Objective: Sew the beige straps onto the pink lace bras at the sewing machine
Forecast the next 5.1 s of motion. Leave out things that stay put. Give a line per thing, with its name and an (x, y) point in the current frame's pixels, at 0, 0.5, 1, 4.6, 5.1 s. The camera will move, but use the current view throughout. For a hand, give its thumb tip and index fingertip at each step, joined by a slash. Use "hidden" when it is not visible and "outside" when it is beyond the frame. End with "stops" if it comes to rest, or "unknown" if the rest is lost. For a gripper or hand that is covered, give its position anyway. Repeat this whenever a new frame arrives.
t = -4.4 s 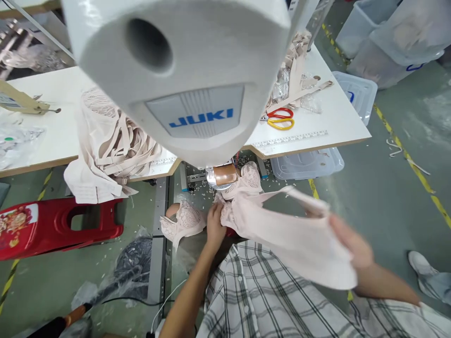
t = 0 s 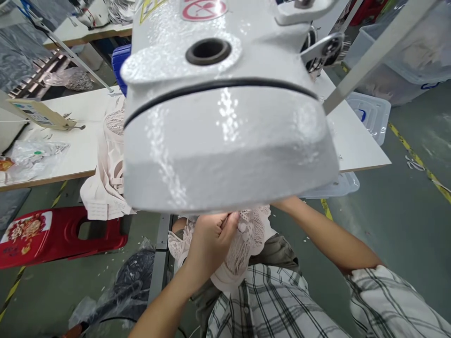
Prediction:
pink lace bra: (240, 244) (239, 259) (249, 237) (241, 229) (247, 227)
left hand: (237, 213)/(244, 206) (235, 212)/(240, 206) (234, 216)/(238, 211) (217, 208)/(216, 217) (220, 207)/(209, 200)

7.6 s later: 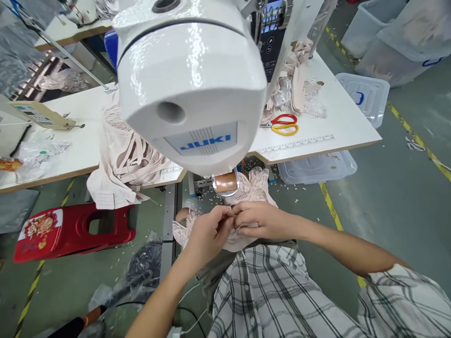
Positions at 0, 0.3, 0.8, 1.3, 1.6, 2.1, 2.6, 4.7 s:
pink lace bra: (243, 235) (244, 234) (247, 234) (242, 231) (245, 223) (245, 223) (245, 221) (264, 196)
beige strap: (235, 218) (235, 216) (238, 214) (236, 211) (240, 197) (239, 203) (235, 197) hidden
left hand: (229, 219)/(232, 221) (229, 220)/(236, 221) (235, 215)/(234, 219) (228, 207)/(234, 213) (229, 209)/(235, 209) (232, 207)/(235, 209) (229, 197)/(229, 207) (223, 188)/(227, 176)
right hand: (239, 230)/(237, 232) (240, 229)/(238, 235) (241, 221)/(239, 230) (239, 215)/(234, 221) (242, 196)/(239, 201) (241, 205)/(238, 212) (236, 196)/(235, 201) (235, 171)/(221, 163)

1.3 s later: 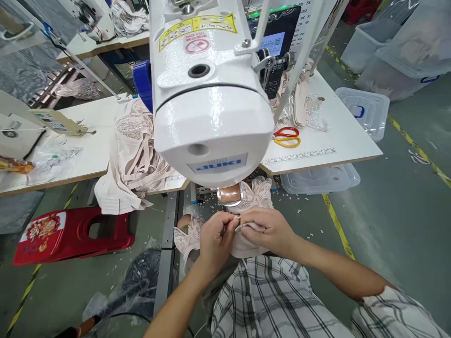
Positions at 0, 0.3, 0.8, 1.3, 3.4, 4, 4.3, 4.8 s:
pink lace bra: (245, 242) (249, 234) (249, 234) (249, 232) (267, 208) (253, 206) (248, 206) (254, 232)
beige strap: (240, 223) (244, 208) (243, 214) (239, 208) hidden hidden hidden (238, 227)
left hand: (232, 218)/(238, 224) (233, 220)/(239, 220) (236, 218)/(239, 220) (233, 208)/(233, 217) (227, 199)/(232, 187) (224, 201)/(230, 190) (219, 201)/(224, 195) (232, 224)/(235, 234)
right hand: (243, 226)/(238, 232) (246, 207)/(243, 212) (245, 217)/(242, 223) (240, 207)/(238, 212) (239, 182)/(226, 174) (238, 181)/(229, 173) (235, 182)/(228, 173) (243, 244)/(250, 247)

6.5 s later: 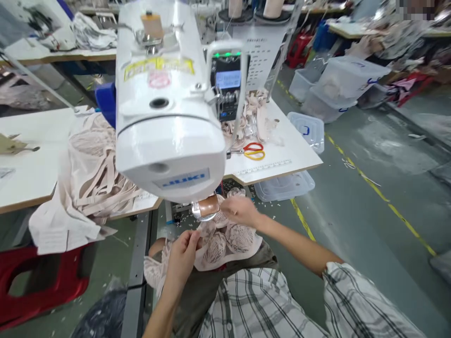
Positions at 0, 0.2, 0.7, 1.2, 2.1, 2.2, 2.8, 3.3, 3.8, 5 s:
pink lace bra: (227, 244) (230, 249) (223, 248) (215, 250) (210, 248) (209, 248) (208, 246) (221, 241) (226, 246) (221, 215)
red and yellow scissors: (250, 151) (252, 148) (267, 192) (219, 247) (221, 246) (218, 244) (226, 241) (253, 166) (258, 161) (258, 161)
beige strap: hidden hidden (198, 227) (199, 230) (197, 228) (198, 230) (193, 229) (193, 230) (225, 221) hidden
left hand: (200, 227)/(198, 244) (205, 232)/(202, 249) (198, 225)/(203, 235) (198, 229)/(204, 233) (196, 227)/(198, 241) (198, 228)/(200, 239) (190, 227)/(194, 237) (187, 230)/(194, 226) (220, 230)/(218, 246) (203, 213)/(205, 217)
right hand: (222, 206)/(217, 206) (254, 151)/(247, 148) (270, 195)/(269, 186) (234, 250)/(229, 236) (235, 253)/(226, 238) (230, 253)/(222, 237) (234, 242)/(225, 233) (251, 170)/(248, 168) (232, 217)/(221, 227) unknown

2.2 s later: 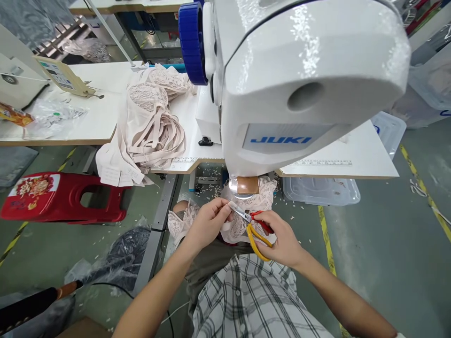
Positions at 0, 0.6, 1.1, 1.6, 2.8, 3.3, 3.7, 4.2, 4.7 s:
pink lace bra: (240, 226) (238, 223) (251, 223) (260, 230) (258, 199) (257, 198) (247, 197) (253, 198) (254, 198)
red and yellow scissors: (254, 226) (259, 226) (304, 156) (311, 151) stops
beige strap: (231, 206) (226, 203) (225, 204) (263, 205) hidden hidden hidden hidden hidden
left hand: (233, 203)/(231, 214) (225, 200)/(225, 210) (220, 202)/(226, 200) (259, 213)/(251, 228) (241, 190)/(239, 195) (239, 188)/(237, 188) (230, 188)/(233, 188) (230, 188)/(237, 187) (233, 189)/(238, 185)
right hand: (256, 237)/(252, 220) (262, 228)/(254, 217) (301, 160)/(296, 157) (275, 204)/(255, 210) unknown

